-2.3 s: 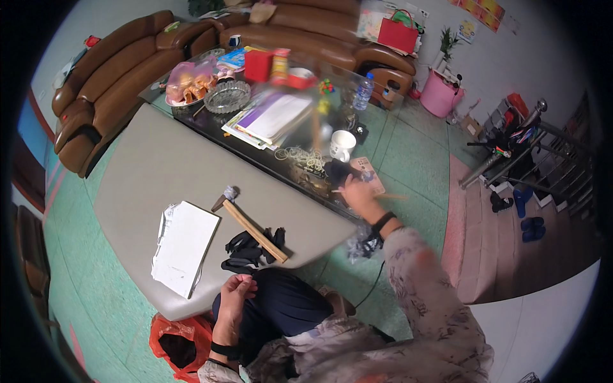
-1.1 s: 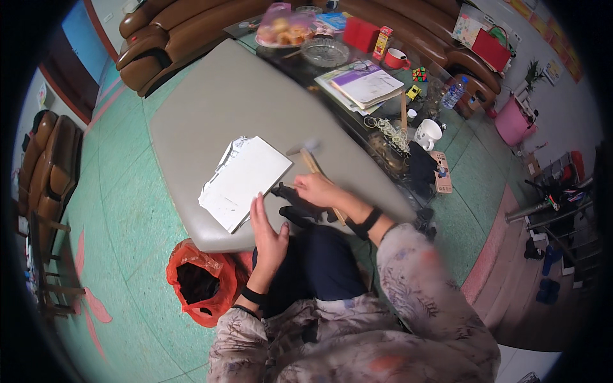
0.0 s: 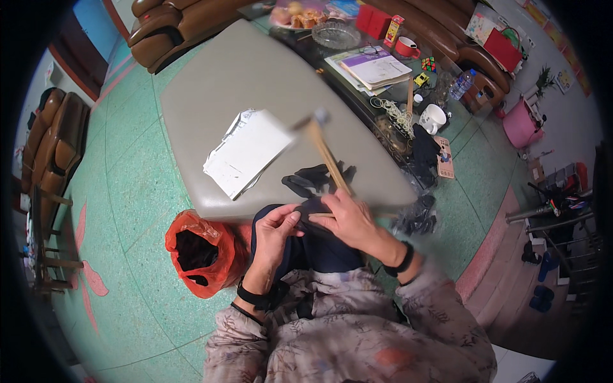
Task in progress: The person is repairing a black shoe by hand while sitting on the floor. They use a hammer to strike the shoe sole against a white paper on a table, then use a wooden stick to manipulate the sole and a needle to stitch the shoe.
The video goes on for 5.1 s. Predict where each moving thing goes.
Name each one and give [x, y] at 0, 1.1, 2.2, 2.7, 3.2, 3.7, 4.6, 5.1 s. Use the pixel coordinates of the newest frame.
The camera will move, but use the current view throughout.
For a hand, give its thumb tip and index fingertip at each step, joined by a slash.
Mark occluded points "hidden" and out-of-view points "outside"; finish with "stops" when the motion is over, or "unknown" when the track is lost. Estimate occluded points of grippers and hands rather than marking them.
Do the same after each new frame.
thin wooden stick: [331, 216] [334, 226] [338, 231] [330, 235] [341, 228] [322, 225] [320, 224] [315, 219]
right hand: [318, 215]/[330, 208] [322, 221]/[329, 224] [320, 225]/[328, 227] [319, 230]/[324, 233] [319, 223]/[328, 224] [321, 224]/[327, 230] [321, 225]/[325, 229] [316, 224]/[327, 231]

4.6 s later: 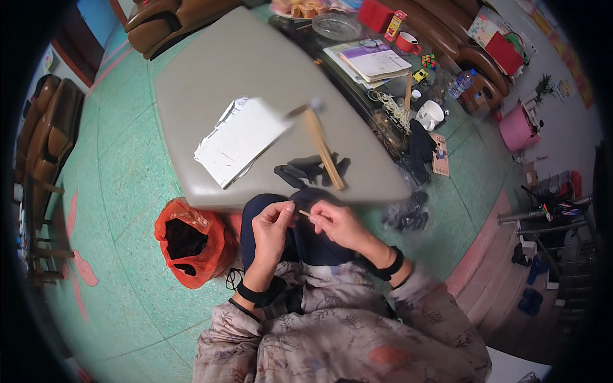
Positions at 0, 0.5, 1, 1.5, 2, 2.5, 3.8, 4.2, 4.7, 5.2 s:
thin wooden stick: [312, 216] [307, 211] [317, 207] [345, 217] [311, 210] [321, 200] [331, 226] [326, 222] [334, 228] [360, 248]
black fabric shoe piece: [299, 210] [303, 206] [309, 202] [301, 206] [299, 202] [307, 215] [318, 233] [315, 230] [317, 238] [323, 249]
left hand: [291, 206]/[295, 203] [295, 198]/[296, 203] [305, 211]/[302, 197] [294, 202]/[299, 203] [290, 198]/[292, 198] [301, 214]/[301, 213] [308, 221]/[313, 223] [304, 218]/[307, 220] [309, 221]/[311, 224] [306, 239]/[310, 234]
right hand: [313, 217]/[317, 221] [308, 216]/[319, 223] [318, 205]/[318, 219] [316, 213]/[326, 215] [312, 211]/[319, 215] [311, 218]/[316, 211] [326, 228]/[330, 222] [324, 223]/[325, 220] [327, 227]/[325, 222] [343, 242]/[341, 235]

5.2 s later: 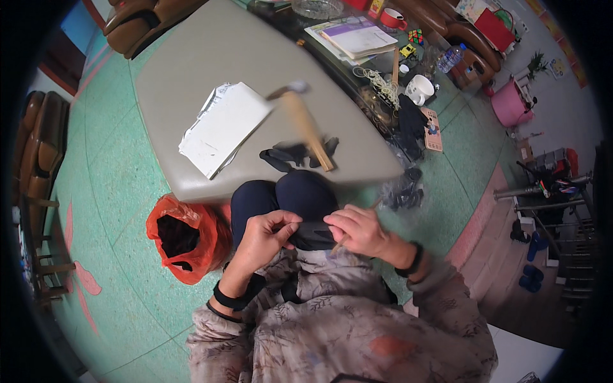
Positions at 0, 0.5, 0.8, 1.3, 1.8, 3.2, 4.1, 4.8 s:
thin wooden stick: [352, 231] [361, 236] [348, 231] [349, 233] [362, 240] [335, 223] hidden hidden
black fabric shoe piece: [314, 235] [316, 251] [311, 248] [311, 245] [318, 259] [319, 242] stops
left hand: [295, 225]/[300, 219] [301, 243]/[303, 240] [304, 239]/[305, 236] [300, 238]/[300, 235] [306, 249]/[306, 243] [303, 245]/[305, 244] [305, 240]/[305, 237] [312, 236]/[314, 232]
right hand: [334, 226]/[331, 218] [339, 246]/[333, 241] [324, 247]/[320, 236] [325, 237]/[326, 231] [339, 249]/[330, 241] [336, 233]/[340, 226] [339, 234]/[342, 229] [333, 235]/[337, 237]

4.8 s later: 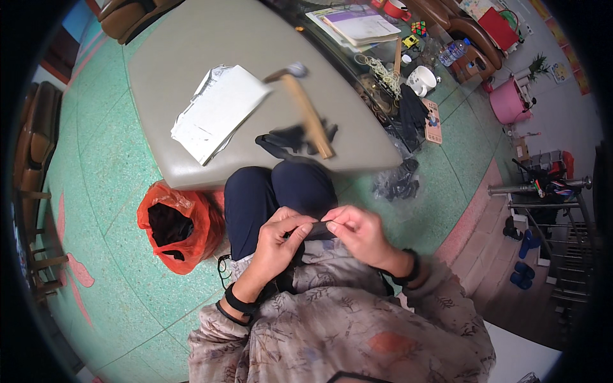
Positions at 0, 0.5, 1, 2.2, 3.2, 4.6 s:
left hand: [310, 226]/[312, 221] [314, 227]/[313, 227] [309, 228]/[301, 227] [302, 215]/[306, 213] [313, 227]/[311, 221] [307, 231]/[304, 224]
right hand: [332, 225]/[336, 227] [325, 221]/[329, 223] [329, 229]/[329, 226] [329, 203]/[329, 204] [329, 219]/[328, 214] [324, 229]/[326, 222]

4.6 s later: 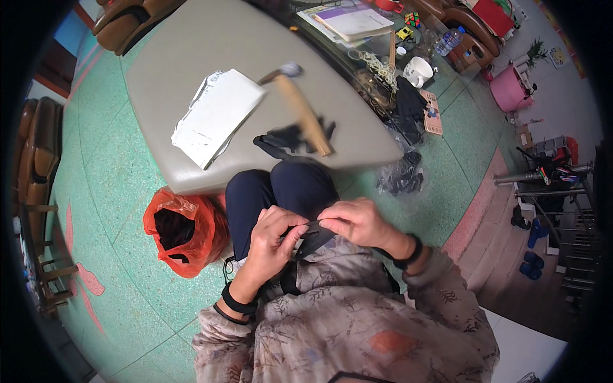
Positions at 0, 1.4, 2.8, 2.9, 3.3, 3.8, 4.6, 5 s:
thin wooden stick: hidden [335, 239] [338, 195] [337, 196] [340, 198] [344, 202] [325, 183] [317, 194]
black fabric shoe piece: [312, 237] [308, 240] [297, 213] [298, 212] [305, 209] [298, 213] [304, 214] [301, 209]
left hand: [306, 229]/[303, 222] [300, 221]/[297, 214] [289, 197]/[299, 210] [289, 196]/[299, 209] [287, 200]/[289, 202] [287, 199]/[286, 203] [303, 210]/[293, 203] [295, 206]/[290, 209]
right hand: [323, 226]/[324, 219] [315, 228]/[317, 224] [310, 199]/[305, 195] [310, 198]/[308, 195] [312, 208]/[315, 204] [316, 206]/[312, 195] [307, 198]/[314, 199] [305, 199]/[314, 197]

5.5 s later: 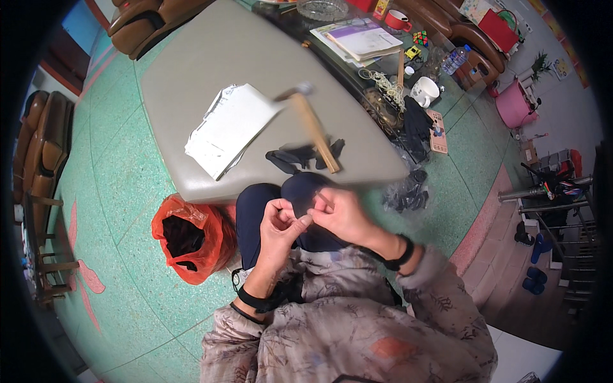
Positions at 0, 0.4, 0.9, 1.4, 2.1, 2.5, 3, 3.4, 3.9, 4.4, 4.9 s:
thin wooden stick: [324, 199] [330, 187] [336, 195] [342, 229] [344, 224] [334, 219] [322, 211] [327, 208] [323, 209] [325, 215] [333, 217]
black fabric shoe piece: [310, 226] [316, 221] [309, 216] [311, 220] [307, 223] [301, 222] [297, 224] [297, 216] [297, 217] [293, 214] [293, 210]
left hand: [305, 216]/[296, 212] [312, 220]/[313, 224] [306, 215]/[309, 216] [305, 215]/[294, 230] [302, 221]/[305, 225] [303, 217]/[304, 222] [298, 215]/[303, 219] [301, 214]/[304, 216] [304, 218]/[305, 220] [303, 217]/[303, 220] [301, 216]/[299, 217]
right hand: [312, 215]/[323, 211] [307, 199]/[309, 199] [317, 212]/[321, 214] [319, 224]/[322, 228] [318, 223]/[321, 226] [313, 218]/[318, 214] [313, 226]/[321, 224] [315, 226]/[324, 224] [313, 222]/[321, 222] [316, 227]/[326, 228] [316, 230]/[319, 227]

